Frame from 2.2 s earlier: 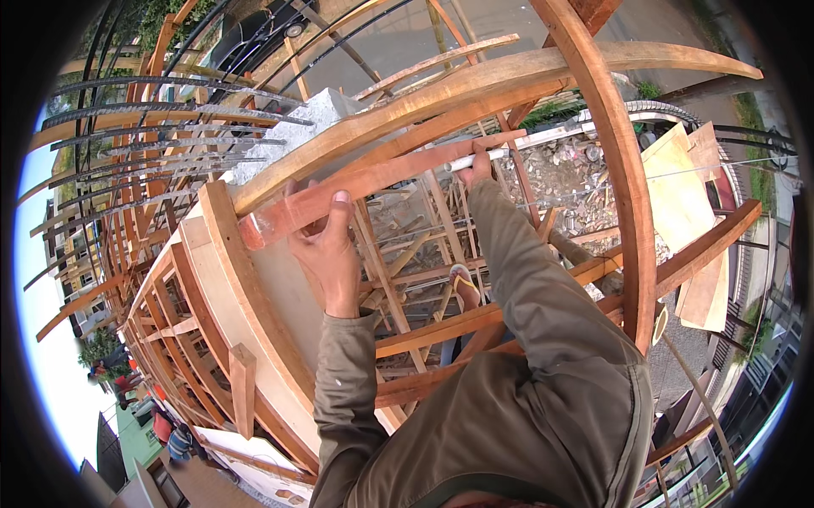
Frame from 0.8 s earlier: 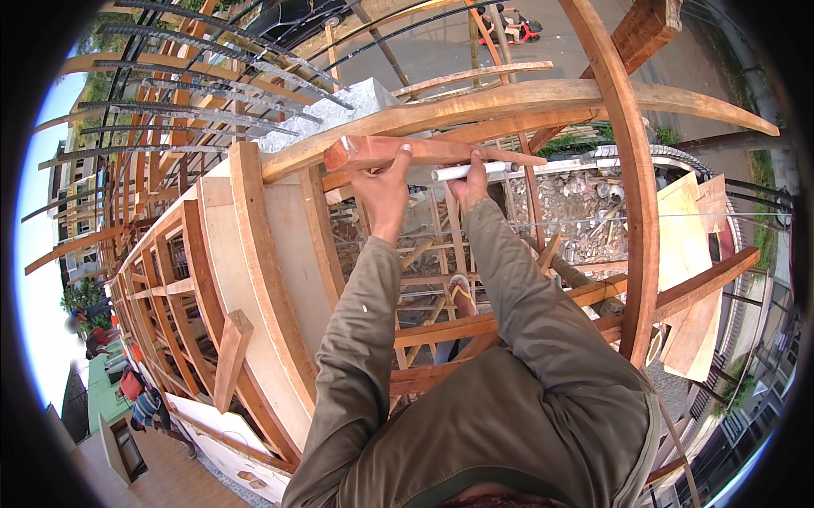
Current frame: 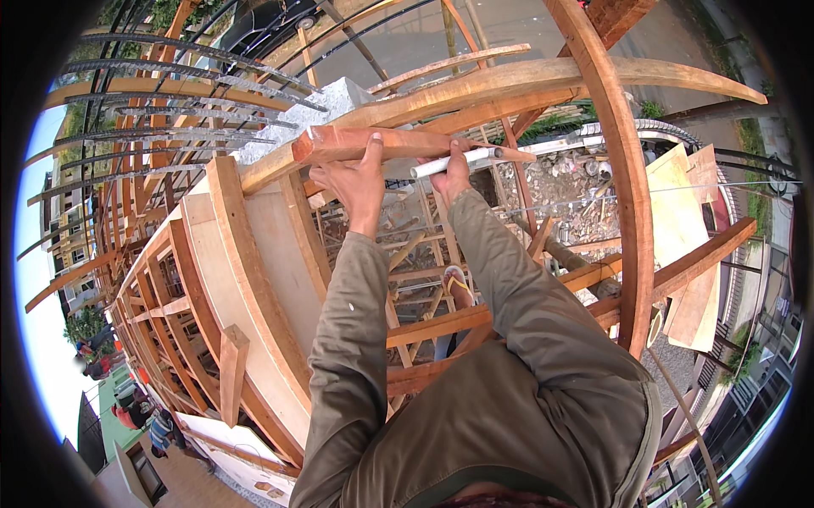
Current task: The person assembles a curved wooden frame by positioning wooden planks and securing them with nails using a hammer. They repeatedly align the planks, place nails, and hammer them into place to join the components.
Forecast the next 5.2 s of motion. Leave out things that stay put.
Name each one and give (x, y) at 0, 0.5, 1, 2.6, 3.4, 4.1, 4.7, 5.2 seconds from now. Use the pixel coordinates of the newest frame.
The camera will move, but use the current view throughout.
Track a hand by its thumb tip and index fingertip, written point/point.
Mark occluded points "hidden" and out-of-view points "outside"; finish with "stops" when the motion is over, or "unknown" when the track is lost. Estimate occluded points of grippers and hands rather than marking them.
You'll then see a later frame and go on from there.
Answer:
long reddish wooden plank: (410, 144) (409, 142) (415, 143) (431, 149) (433, 155) (427, 145) (413, 143) (418, 145)
hammer with white handle: (455, 161) (453, 160) (449, 164) (565, 321) (541, 364) (555, 371) (485, 272) (305, 123)
left hand: (376, 140)/(325, 140) (372, 153)/(320, 108) (370, 157)/(340, 125) (381, 136)/(348, 101) (378, 139)/(343, 101) (381, 133)/(350, 96) (389, 141)/(354, 106) (397, 139)/(358, 102)
right hand: (456, 139)/(441, 140) (456, 138)/(444, 138) (457, 142)/(438, 144) (533, 326)/(535, 312) (524, 373)/(526, 376) (541, 375)/(551, 372) (460, 300)/(479, 270) (303, 161)/(329, 113)

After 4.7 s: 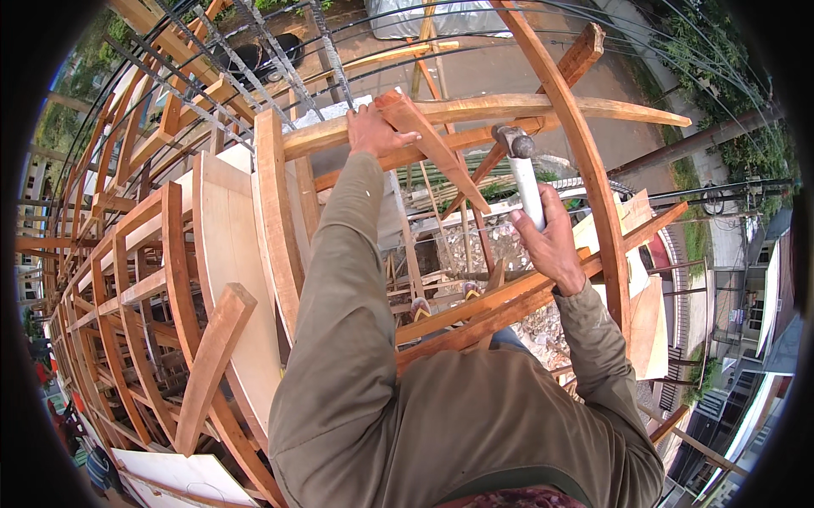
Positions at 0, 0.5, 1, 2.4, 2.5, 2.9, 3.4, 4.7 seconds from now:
hammer with white handle: (528, 188) (426, 74) (432, 93) (411, 103) (411, 100) (411, 101) (416, 106) (439, 178)
right hand: (513, 210)/(519, 194) (424, 93)/(434, 78) (431, 105)/(446, 98) (402, 130)/(409, 112) (400, 129)/(405, 114) (406, 131)/(409, 118) (415, 133)/(417, 119) (442, 157)/(436, 161)

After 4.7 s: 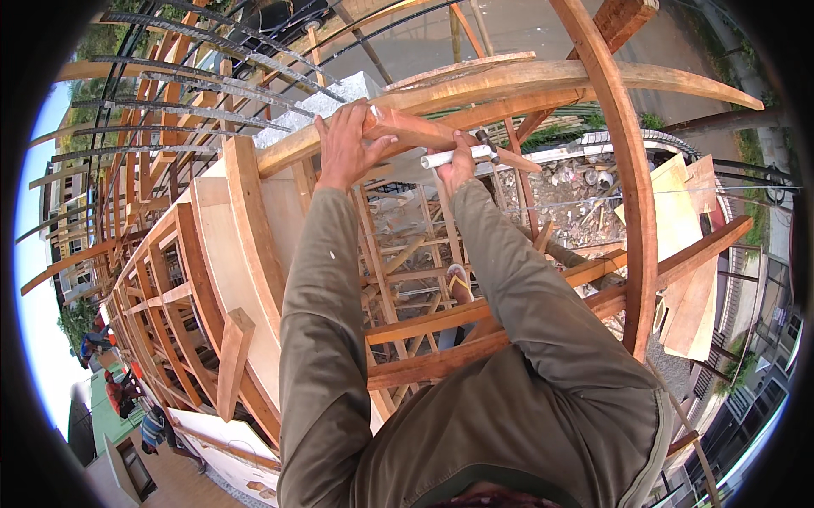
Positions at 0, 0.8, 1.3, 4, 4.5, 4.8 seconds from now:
long reddish wooden plank: (435, 135) (438, 137) (437, 140) (372, 197) (457, 136) (457, 150)
hammer with white handle: (458, 155) (450, 157) (452, 159) (448, 137) (465, 166) (468, 173)
left hand: (394, 139)/(369, 105) (390, 143)/(366, 94) (393, 145)/(364, 94) outside (563, 96)/(519, 71) (558, 119)/(528, 90)
right hand: (459, 131)/(454, 134) (452, 131)/(447, 135) (453, 134)/(448, 136) (393, 163)/(430, 119) (440, 139)/(463, 129) (447, 151)/(465, 149)

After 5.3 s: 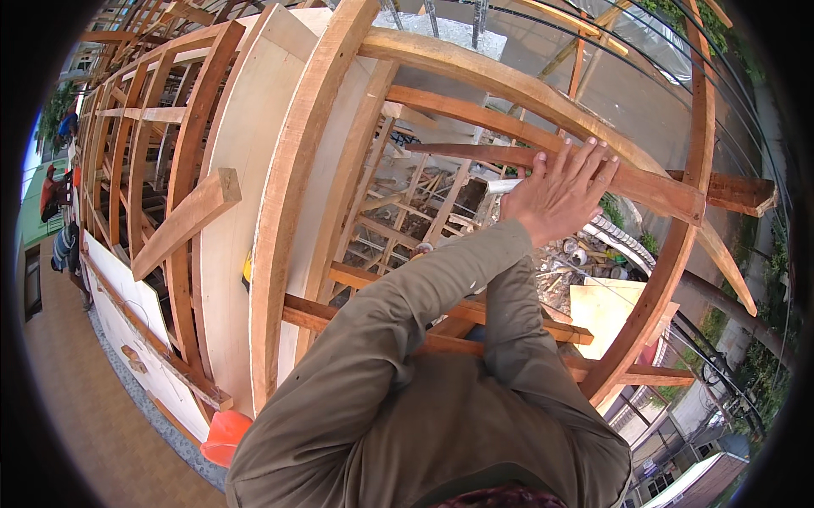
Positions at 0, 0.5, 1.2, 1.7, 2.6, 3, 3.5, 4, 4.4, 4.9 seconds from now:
long reddish wooden plank: (560, 165) (571, 157) (576, 166) (587, 156) (576, 145) (573, 153) (579, 157) (568, 162) (598, 156) (556, 158)
hammer with white handle: (509, 187) (537, 173) (535, 180) (529, 175) (530, 170) (514, 186) (507, 186) (511, 187) (519, 198) (524, 191)
left hand: (600, 212)/(616, 165) (555, 161)/(587, 110) (569, 175)/(595, 112) (593, 185)/(619, 125) (590, 168)/(595, 122) (593, 169)/(602, 112) (595, 171)/(606, 116) (596, 171)/(603, 122) (598, 176)/(601, 130) (613, 176)/(620, 143)
right hand: (543, 159)/(548, 166) (538, 146)/(549, 151) (535, 152)/(546, 159) (517, 146)/(523, 152) (521, 141)/(534, 147) (505, 172)/(510, 175) (493, 179)/(495, 184) (497, 183)/(501, 186) (506, 189)/(508, 193) (508, 191)/(513, 193)

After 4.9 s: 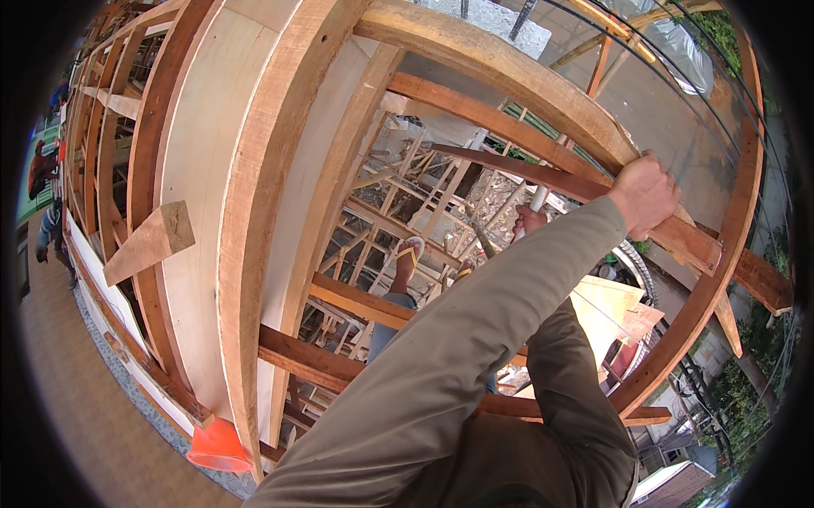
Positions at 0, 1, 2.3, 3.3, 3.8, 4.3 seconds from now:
long reddish wooden plank: (585, 190) (581, 189) (610, 229) (571, 172) (571, 175) (578, 187)
hammer with white handle: (534, 206) (531, 195) (559, 234) (483, 176) hidden hidden
left hand: (645, 226)/(660, 190) (652, 226)/(664, 203) (708, 352)/(726, 331) (649, 249)/(686, 213) (597, 211)/(642, 147) (598, 206)/(625, 149)
right hand: (517, 204)/(522, 207) (517, 167)/(528, 172) (554, 187)/(557, 185) (492, 145)/(501, 147) (465, 137)/(471, 139) (462, 160)/(463, 160)

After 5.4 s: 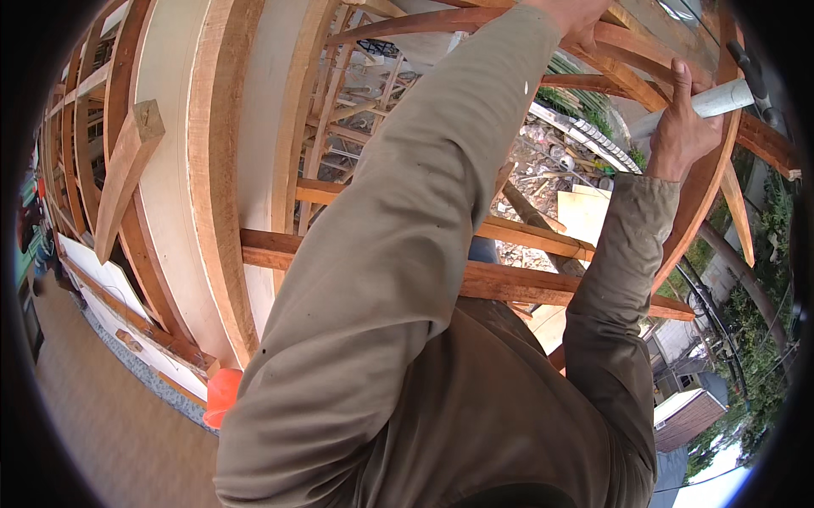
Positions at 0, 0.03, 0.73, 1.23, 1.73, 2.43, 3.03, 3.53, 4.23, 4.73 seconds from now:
long reddish wooden plank: (600, 36) (601, 28) (557, 29) (558, 21) (556, 18) (560, 17) (584, 17) (576, 16) (536, 14) (554, 15)
hammer with white handle: (706, 104) (709, 96) (704, 114) (704, 99) (703, 98) (698, 91) (696, 79) (697, 75) (581, 101) (485, 93)
left hand: (586, 40)/outside (585, 39)/outside (586, 33)/outside (592, 39)/outside (591, 42)/outside (590, 44)/outside (581, 40)/outside (569, 37)/outside (568, 23)/outside (579, 37)/outside
right hand: (677, 61)/(684, 82) (677, 54)/(686, 74) (694, 71)/(691, 79) (694, 56)/(692, 61) (689, 55)/(689, 58) (677, 50)/(680, 69) (669, 41)/(678, 62) (671, 36)/(673, 52) (573, 97)/(569, 101) (460, 110)/(466, 96)

